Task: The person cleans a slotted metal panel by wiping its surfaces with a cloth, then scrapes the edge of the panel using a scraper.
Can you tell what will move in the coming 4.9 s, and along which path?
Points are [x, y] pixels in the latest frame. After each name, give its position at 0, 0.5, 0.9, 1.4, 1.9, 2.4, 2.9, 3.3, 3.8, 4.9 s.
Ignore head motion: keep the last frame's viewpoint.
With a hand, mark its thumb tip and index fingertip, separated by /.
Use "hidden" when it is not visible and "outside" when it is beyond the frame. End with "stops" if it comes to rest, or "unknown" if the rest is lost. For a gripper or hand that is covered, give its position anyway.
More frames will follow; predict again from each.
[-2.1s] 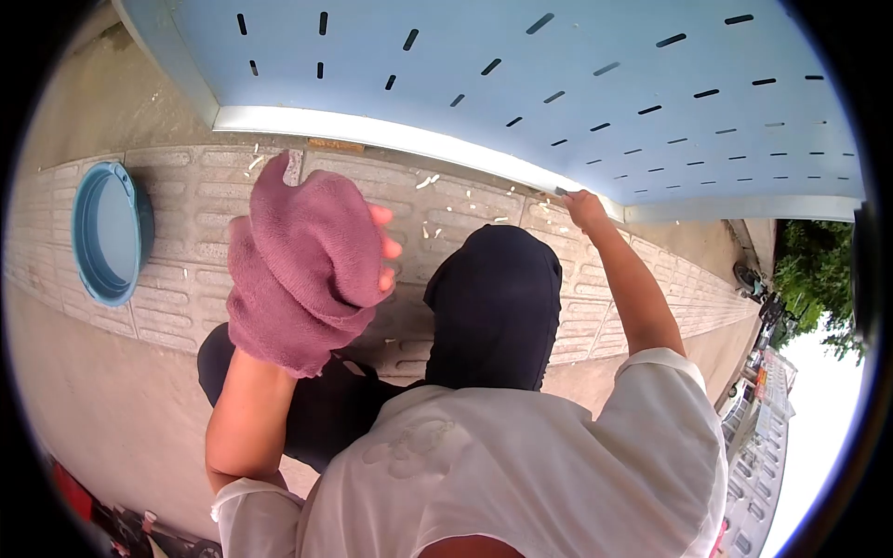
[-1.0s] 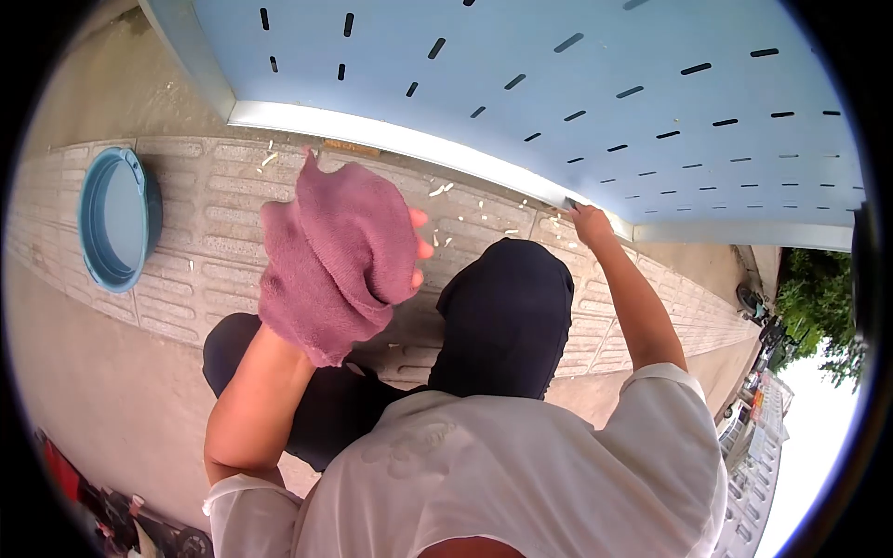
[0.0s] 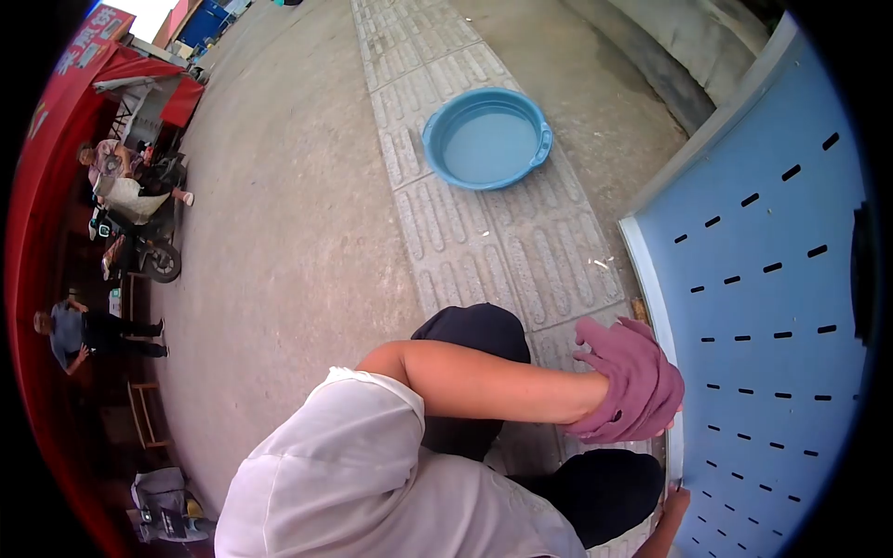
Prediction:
pink cloth: [633, 382] [641, 391] [643, 389] [699, 347] [674, 331] [667, 329] [655, 319] [672, 330] [656, 322] [661, 323]
left hand: [666, 379]/[670, 401] [676, 404]/[679, 410] [673, 395]/[671, 393] [712, 364]/[712, 351] [689, 347]/[680, 346] [681, 340]/[672, 338] [668, 332]/[661, 330] [686, 342]/[677, 344] [666, 336]/[659, 329] [673, 339]/[667, 335]
right hand: [671, 484]/[677, 491] [672, 483]/[673, 491] [668, 498]/[674, 499] [670, 503]/[670, 505] [669, 499]/[667, 505] [673, 493]/[672, 497] [677, 485]/[677, 491] [677, 493]/[676, 498] [668, 500]/[668, 506] [670, 503]/[669, 507]

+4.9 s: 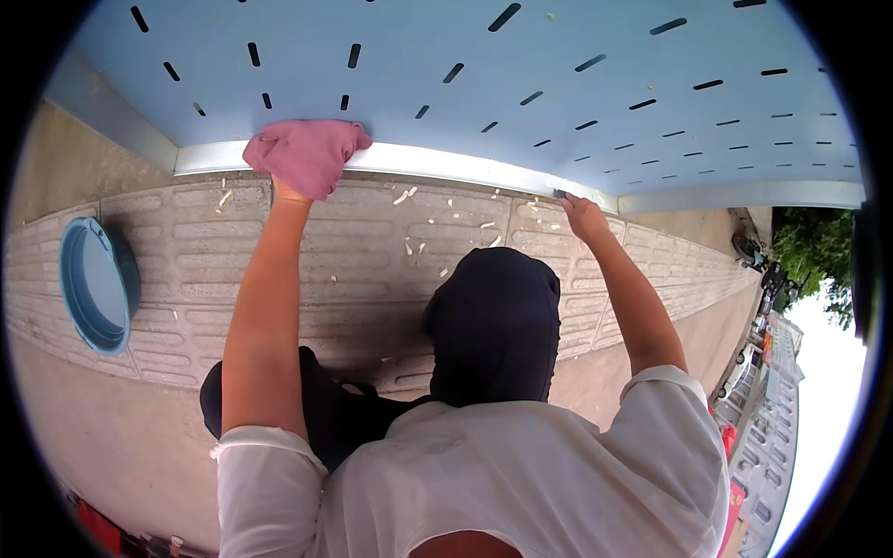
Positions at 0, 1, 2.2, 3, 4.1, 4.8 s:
small metal scraper: [561, 194] [595, 203] stops
left hand: [335, 141]/[326, 147] [334, 140]/[321, 146] [328, 141]/[315, 134] [297, 133]/[307, 136] [321, 142]/[311, 143] [323, 146]/[313, 147]
right hand: [563, 199]/[568, 198] [594, 206]/[599, 202] [602, 205]/[604, 212] stops

